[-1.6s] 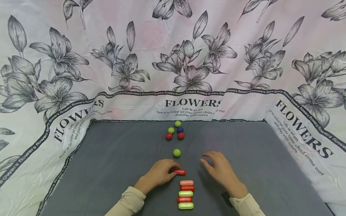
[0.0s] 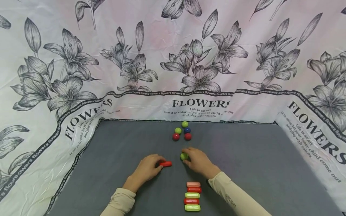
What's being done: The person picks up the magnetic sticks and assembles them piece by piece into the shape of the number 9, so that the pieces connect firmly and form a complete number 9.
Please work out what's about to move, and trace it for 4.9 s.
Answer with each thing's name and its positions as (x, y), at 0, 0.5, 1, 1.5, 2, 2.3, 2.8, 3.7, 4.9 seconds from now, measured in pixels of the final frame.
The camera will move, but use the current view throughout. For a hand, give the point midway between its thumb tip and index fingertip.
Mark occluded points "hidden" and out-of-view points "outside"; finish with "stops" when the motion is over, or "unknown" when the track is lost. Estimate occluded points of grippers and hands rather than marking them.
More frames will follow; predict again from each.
red magnetic stick: (166, 164) (166, 164) (177, 167) (182, 168) (183, 168) (185, 168) stops
green magnetic ball: (184, 156) (187, 160) (192, 166) (191, 167) (193, 167) (195, 168) stops
red magnetic ball: (176, 137) (176, 137) (176, 137) (176, 137) (176, 137) (176, 137) (176, 137) (177, 136) (176, 144)
left hand: (167, 163) (169, 164) (179, 166) (183, 167) (185, 167) (187, 168) (184, 157) (181, 136) (181, 144)
right hand: (185, 156) (188, 159) (193, 165) stops

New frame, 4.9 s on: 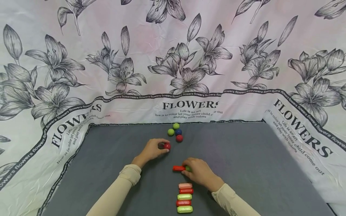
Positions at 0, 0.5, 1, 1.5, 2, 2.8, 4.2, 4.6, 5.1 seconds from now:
red magnetic ball: (168, 146) (168, 159) (168, 165) (168, 167) (168, 168) hidden (167, 168) stops
pink magnetic stick: (185, 185) (185, 185) (185, 185) (185, 185) (185, 185) (185, 185) (185, 185) (180, 182) (166, 178)
left hand: (172, 146) (172, 158) (173, 165) (173, 167) (173, 167) (183, 172) (187, 184) (183, 182) (169, 178)

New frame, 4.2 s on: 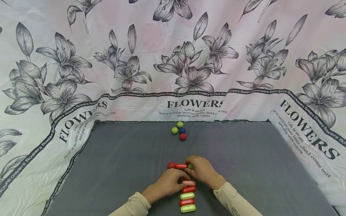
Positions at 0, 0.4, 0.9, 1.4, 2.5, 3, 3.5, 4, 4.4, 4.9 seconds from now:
pink magnetic stick: (189, 183) (184, 180) (170, 176) (165, 172) (170, 175) (170, 176) (170, 176) stops
left hand: (190, 182) (187, 180) (172, 176) (167, 172) (173, 173) (173, 173) (173, 174) stops
right hand: (188, 167) (188, 166) (188, 167) (188, 167) (188, 167) (188, 167) (186, 152) (189, 130) (185, 131) (183, 136)

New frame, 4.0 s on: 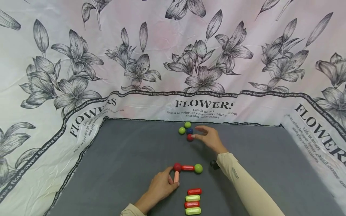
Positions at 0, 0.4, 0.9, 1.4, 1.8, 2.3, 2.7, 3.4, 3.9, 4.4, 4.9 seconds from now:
red magnetic ball: (190, 137) (190, 138) (190, 137) (191, 138) (196, 140) (195, 155) (185, 183) (176, 197) (177, 195) stops
right hand: (197, 131) (193, 132) (191, 136) (192, 138) (197, 140) (195, 155) (185, 181) (175, 194) stops

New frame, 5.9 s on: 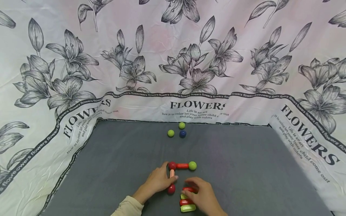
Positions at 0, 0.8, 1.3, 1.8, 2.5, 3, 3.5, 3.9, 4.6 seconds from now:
red magnetic stick: (189, 190) (190, 190) (190, 189) (189, 188) (188, 186) (188, 182) (185, 181) (184, 182) (182, 184)
left hand: (175, 169) (173, 176) (173, 176) (173, 176) (173, 176) (173, 175) stops

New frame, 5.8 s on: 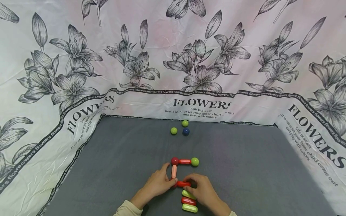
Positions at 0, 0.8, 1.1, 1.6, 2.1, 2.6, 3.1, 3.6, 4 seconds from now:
lime green magnetic stick: (189, 194) (189, 194) (189, 194) (189, 195) (189, 194) (189, 195) (189, 194) (192, 192) (196, 185)
left hand: (176, 171) (176, 172) (177, 171) (177, 172) (178, 173) (178, 173) (178, 173) (184, 158) (187, 160)
right hand: (185, 184) (190, 178) (191, 182) (191, 192) (192, 193) (192, 194) (192, 194) (194, 192) (198, 186)

